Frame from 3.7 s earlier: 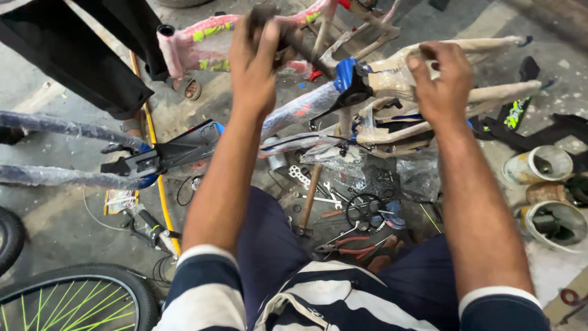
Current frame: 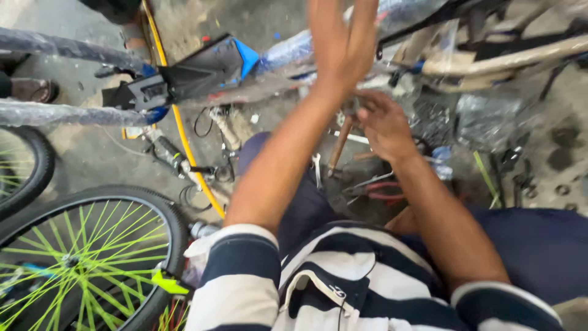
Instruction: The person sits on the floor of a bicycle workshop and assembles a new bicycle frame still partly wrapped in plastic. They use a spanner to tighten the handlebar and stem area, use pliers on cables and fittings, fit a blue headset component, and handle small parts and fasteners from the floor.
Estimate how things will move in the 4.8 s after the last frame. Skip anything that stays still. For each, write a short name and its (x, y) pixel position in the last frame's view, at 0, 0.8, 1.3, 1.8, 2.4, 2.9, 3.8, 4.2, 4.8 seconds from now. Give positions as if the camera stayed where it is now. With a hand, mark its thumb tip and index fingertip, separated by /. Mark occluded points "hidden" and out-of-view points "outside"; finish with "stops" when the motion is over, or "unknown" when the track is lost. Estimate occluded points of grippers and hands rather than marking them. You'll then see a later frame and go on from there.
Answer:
blue bicycle frame wrapped in plastic: hidden (316, 45) (380, 62) (389, 79) (398, 86) (400, 88) (404, 84) (402, 88) (403, 89)
dark threaded bearing cup: hidden outside outside outside (582, 39) (574, 44) outside (566, 36) (568, 34)
right hand: (357, 115)/(356, 95) outside outside outside outside/(568, 35) outside/(550, 43) outside outside/(543, 32) outside/(545, 36)

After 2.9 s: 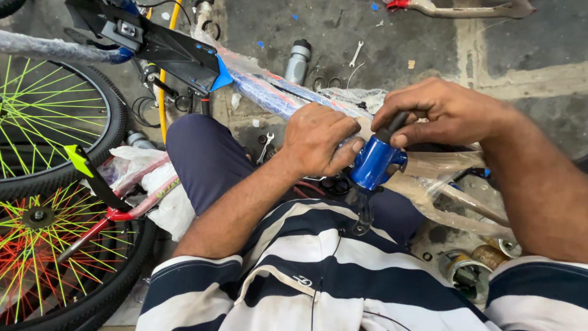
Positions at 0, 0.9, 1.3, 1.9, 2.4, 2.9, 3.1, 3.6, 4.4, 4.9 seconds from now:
right hand: (394, 142)/(376, 127) (408, 144)/(385, 129) (395, 134)/(380, 120) (395, 135)/(377, 122) (393, 134)/(380, 123) (399, 134)/(380, 123) (393, 130)/(379, 122) (395, 138)/(378, 121) (390, 137)/(378, 125) (387, 135)/(381, 128)

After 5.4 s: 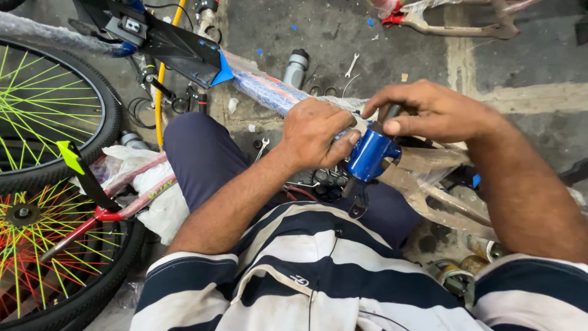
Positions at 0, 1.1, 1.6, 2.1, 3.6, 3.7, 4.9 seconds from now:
left hand: (358, 137)/(347, 129) (359, 139)/(348, 130) (359, 139)/(348, 130) (358, 138)/(346, 129) (409, 133)/(399, 88) stops
right hand: (381, 132)/(372, 124) (398, 137)/(378, 124) (396, 139)/(378, 128) (386, 136)/(376, 123) (454, 28)/(450, 37) (455, 24)/(453, 33) (426, 38)/(446, 31)

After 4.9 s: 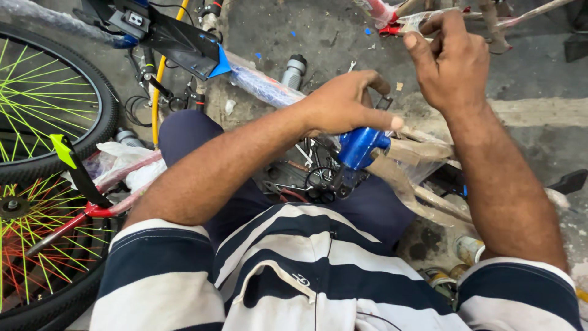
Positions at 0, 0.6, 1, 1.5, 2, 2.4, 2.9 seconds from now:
left hand: (390, 126)/(386, 89) (384, 125)/(386, 94) (383, 128)/(384, 99) (382, 122)/(385, 95) (357, 87)/(358, 72) (358, 84)/(361, 70) (360, 83)/(361, 70)
right hand: (411, 42)/(429, 37) (399, 47)/(422, 39) (389, 62)/(413, 49) (388, 64)/(411, 46) (390, 115)/(369, 97) (378, 102)/(373, 98) (380, 101)/(378, 101)

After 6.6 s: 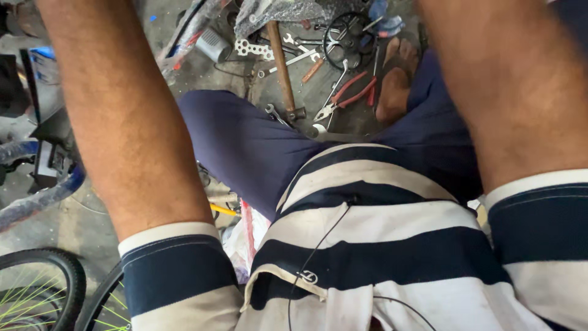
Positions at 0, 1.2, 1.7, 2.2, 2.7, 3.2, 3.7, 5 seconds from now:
red adjustable pliers with long black handles: hidden hidden (451, 69) (428, 32) outside hidden hidden hidden

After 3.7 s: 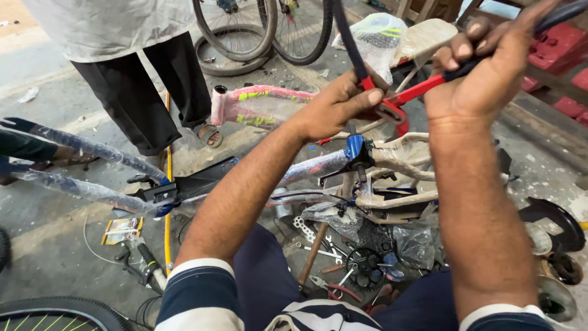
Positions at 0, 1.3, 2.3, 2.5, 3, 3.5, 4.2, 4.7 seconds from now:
red adjustable pliers with long black handles: (404, 85) (397, 80) (393, 106) (386, 103) (395, 109) (397, 110) (342, 117) (362, 114)
left hand: (378, 94)/(384, 87) (382, 89)/(384, 85) (378, 127)/(378, 110) (376, 128)/(373, 113) (382, 130)/(382, 111) (381, 130)/(382, 114) (355, 126)/(361, 120) (363, 129)/(367, 112)
right hand: (536, 20)/(486, 56) (482, 7)/(458, 49) (450, 69)/(405, 90) (404, 63)/(376, 86) (437, 62)/(404, 84) (442, 63)/(412, 90) (326, 78)/(327, 97) (357, 75)/(349, 93)

